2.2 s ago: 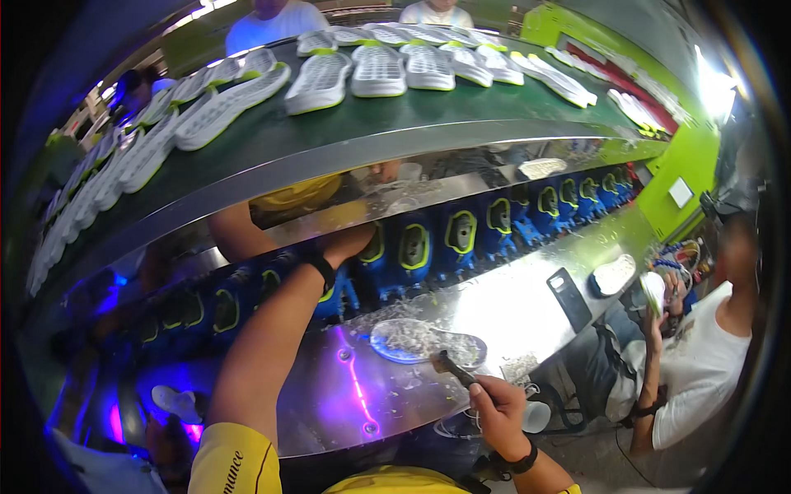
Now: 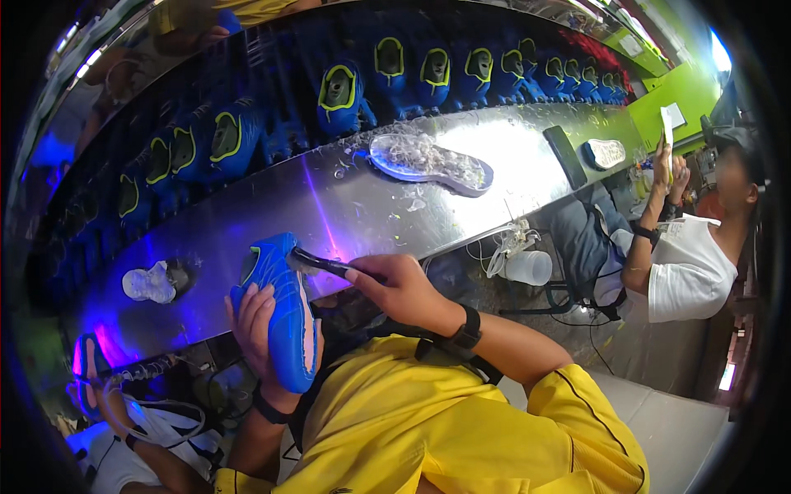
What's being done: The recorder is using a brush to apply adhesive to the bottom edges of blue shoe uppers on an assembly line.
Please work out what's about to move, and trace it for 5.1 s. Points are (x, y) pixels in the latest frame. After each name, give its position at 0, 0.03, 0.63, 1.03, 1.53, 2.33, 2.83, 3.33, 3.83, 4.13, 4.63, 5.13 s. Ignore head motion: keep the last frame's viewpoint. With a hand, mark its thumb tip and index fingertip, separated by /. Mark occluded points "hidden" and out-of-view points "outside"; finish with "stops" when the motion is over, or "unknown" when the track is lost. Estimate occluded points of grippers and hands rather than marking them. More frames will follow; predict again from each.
black-handled glue brush: (331, 266) (331, 271) (369, 309) (401, 264) (352, 213) (352, 241) (365, 257) (379, 276) (416, 312) (441, 280) (456, 239) (443, 235)
blue shoe upper: (282, 309) (282, 309) (298, 286) (325, 250) (284, 213) (247, 205) (309, 297) (314, 307) (290, 290) (299, 286) (311, 285) (328, 279)
left hand: (315, 321)/(274, 301) (315, 321)/(273, 301) (335, 298)/(292, 256) (340, 261)/(308, 209) (313, 248)/(287, 187) (272, 245)/(212, 175) (310, 314)/(269, 237) (304, 332)/(274, 246) (261, 286)/(251, 226) (250, 255)/(272, 238) (272, 283)/(335, 293) (308, 287)/(368, 302)
right hand: (353, 278)/(350, 279) (353, 281)/(349, 282) (398, 320)/(389, 306) (442, 283)/(436, 260) (386, 227)/(376, 209) (371, 253)/(368, 242) (400, 270)/(393, 255) (423, 289)/(413, 271) (470, 314)/(454, 297) (500, 285)/(488, 258) (517, 242)/(503, 205) (483, 240)/(473, 223)

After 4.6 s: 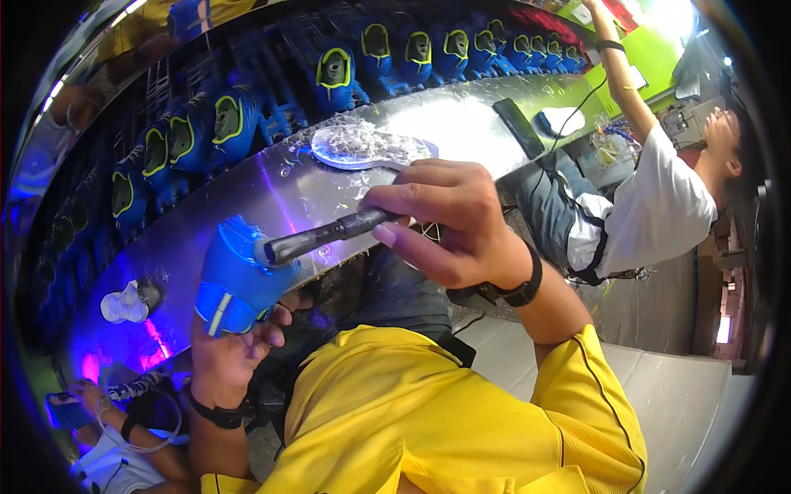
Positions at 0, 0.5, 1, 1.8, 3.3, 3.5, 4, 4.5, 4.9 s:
black-handled glue brush: (328, 233) (345, 225) (353, 207) (385, 219) (429, 190) (387, 196) (337, 219) (294, 228) (298, 266)
blue shoe upper: (245, 274) (258, 268) (276, 254) (318, 229) hidden hidden hidden hidden hidden
blue shoe upper: hidden hidden hidden hidden (209, 150) (197, 217) (238, 266) (260, 296) (260, 298)
left hand: (212, 275)/(266, 280) (242, 277)/(292, 287) (260, 258)/(321, 275) (280, 208)/(311, 196) (185, 146)/(173, 133) (156, 217)/(169, 193) (264, 276)/(219, 240) (291, 306)/(251, 291) (282, 305)/(246, 295)
right hand: (392, 233)/(374, 199) (385, 228)/(376, 212) (395, 215)/(385, 190) (417, 221)/(412, 213) (443, 209)/(430, 211) (412, 222)/(405, 218) (358, 234)/(362, 239) (314, 236)/(318, 235) (320, 272)/(322, 283)

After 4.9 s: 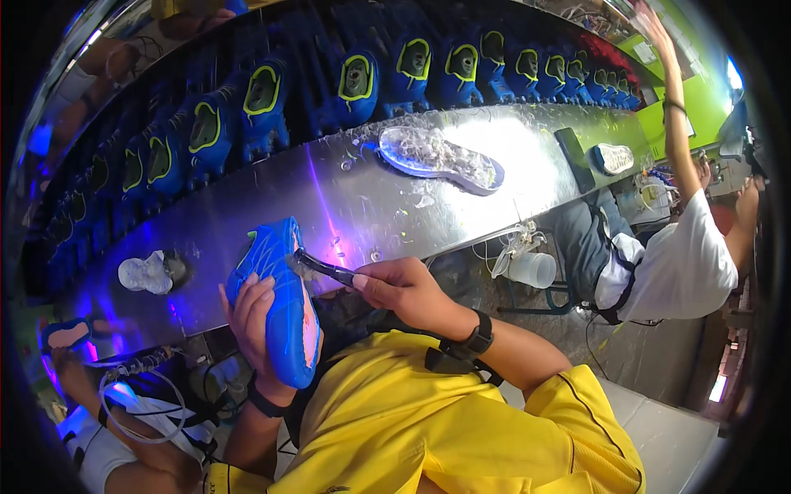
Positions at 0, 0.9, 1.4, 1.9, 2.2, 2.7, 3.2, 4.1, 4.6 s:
black-handled glue brush: (329, 270) (390, 290) (352, 219) (327, 225) (340, 230) (359, 248) (377, 280) (416, 274) (449, 255)
blue shoe upper: (282, 299) (305, 262) (278, 214) (253, 179) (243, 184) (304, 291) (308, 305) (287, 282) (307, 300)
left hand: (304, 311)/(269, 293) (324, 269)/(296, 218) (298, 252)/(276, 181) (278, 237)/(254, 167) (261, 236)/(218, 151) (297, 310)/(256, 225) (290, 332)/(254, 232) (237, 253)/(244, 217) (277, 314)/(260, 257)
right hand: (355, 281)/(352, 293) (426, 308)/(418, 287) (393, 234)/(383, 214) (353, 241)/(347, 226) (362, 245)/(357, 234) (400, 265)/(393, 246) (424, 294)/(414, 273) (478, 285)/(468, 257) (517, 265)/(509, 230)

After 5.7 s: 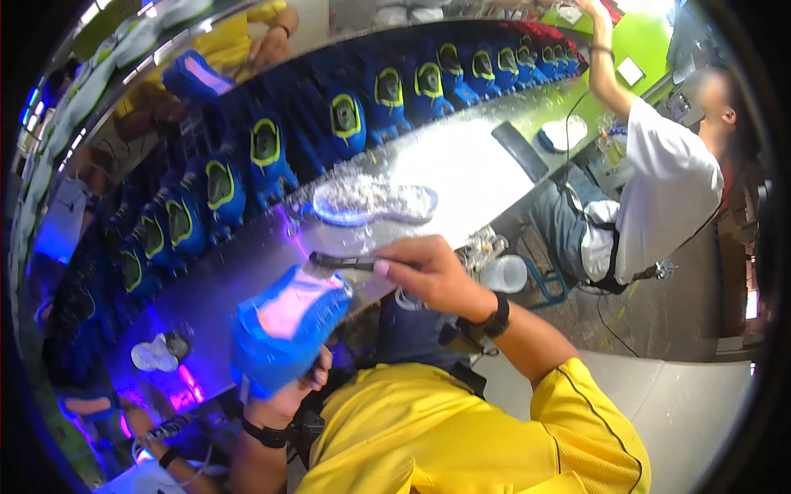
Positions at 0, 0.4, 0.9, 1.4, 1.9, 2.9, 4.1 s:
black-handled glue brush: (346, 262) (406, 218) (418, 234) (383, 257) (369, 289) (286, 309) (303, 383)
blue shoe upper: (287, 327) (300, 173) (299, 103) (306, 103) stops
blue shoe upper: hidden hidden hidden (223, 192) (174, 244) (248, 376) (249, 369)
left hand: (264, 324)/(309, 332) (284, 184)/(282, 150) (309, 88)/(305, 71) (235, 177)/(221, 150) (149, 255)/(166, 230) (274, 387)/(236, 370) (279, 378)/(229, 354)
right hand: (377, 271)/(373, 263) (425, 237)/(418, 232) (435, 246)/(427, 244) (405, 273)/(403, 262) (395, 304)/(390, 292) (308, 319)/(314, 317) (332, 388)/(322, 374)

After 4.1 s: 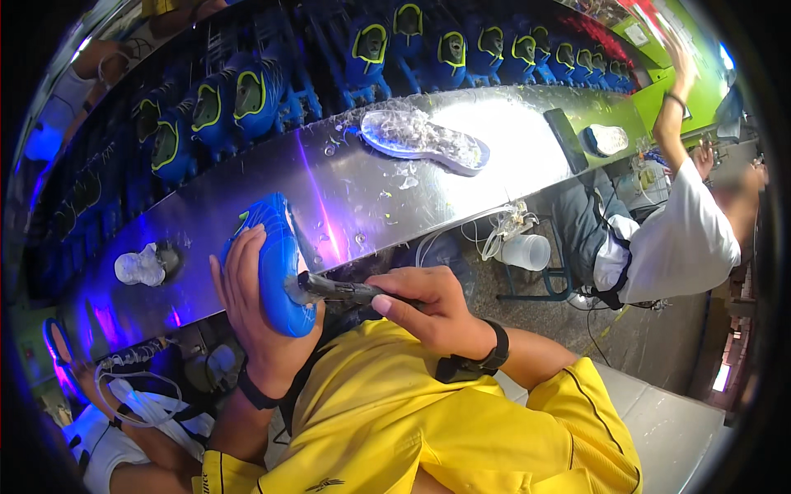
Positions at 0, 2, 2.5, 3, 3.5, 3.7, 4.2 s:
black-handled glue brush: (342, 291) (313, 216) (318, 249) (336, 293) (322, 257) (313, 250) (335, 239)
blue shoe upper: (278, 263) (268, 269) (268, 280) (241, 262) (246, 270) stops
left hand: (307, 286)/(265, 234) (260, 283)/(229, 204) (244, 298)/(229, 214) (205, 252)/(209, 197) (218, 275)/(236, 236) (216, 279)/(252, 264) (229, 267)/(282, 289)
right hand: (377, 303)/(367, 286) (351, 235)/(349, 222) (360, 267)/(354, 248) (386, 302)/(377, 281) (394, 265)/(375, 228) (387, 256)/(367, 217) (383, 249)/(372, 223)

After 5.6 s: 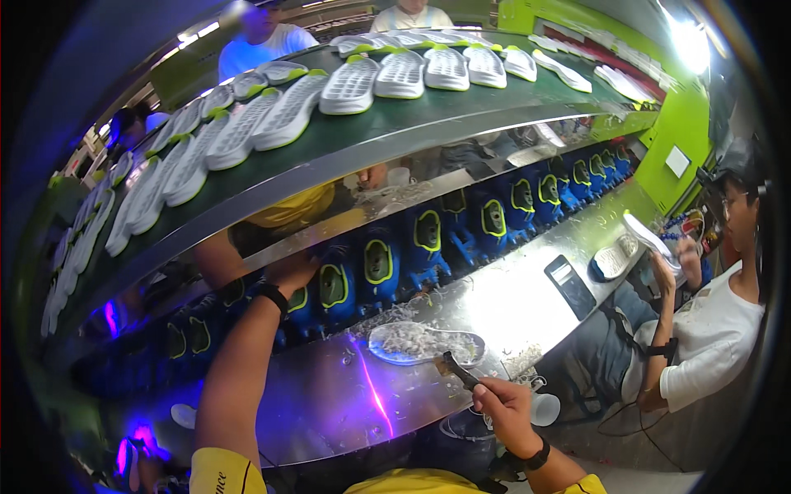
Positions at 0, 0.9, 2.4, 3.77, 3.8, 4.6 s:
black-handled glue brush: (462, 374) (379, 413) (326, 443) (354, 479) (355, 474) (309, 415)
blue shoe upper: (294, 269) (229, 320) stops
blue shoe upper: hidden (252, 387) (287, 466) (298, 453) (299, 450) (268, 401)
left hand: (318, 264)/(312, 246) (272, 406)/(239, 369) (313, 475)/(275, 464) (319, 459)/(282, 430) (319, 456)/(283, 427) (292, 430)/(269, 390)
right hand: (475, 390)/(468, 391) (394, 429)/(398, 420) (342, 453)/(343, 455) (376, 491)/(373, 478) (379, 489)/(375, 475) (331, 427)/(326, 414)

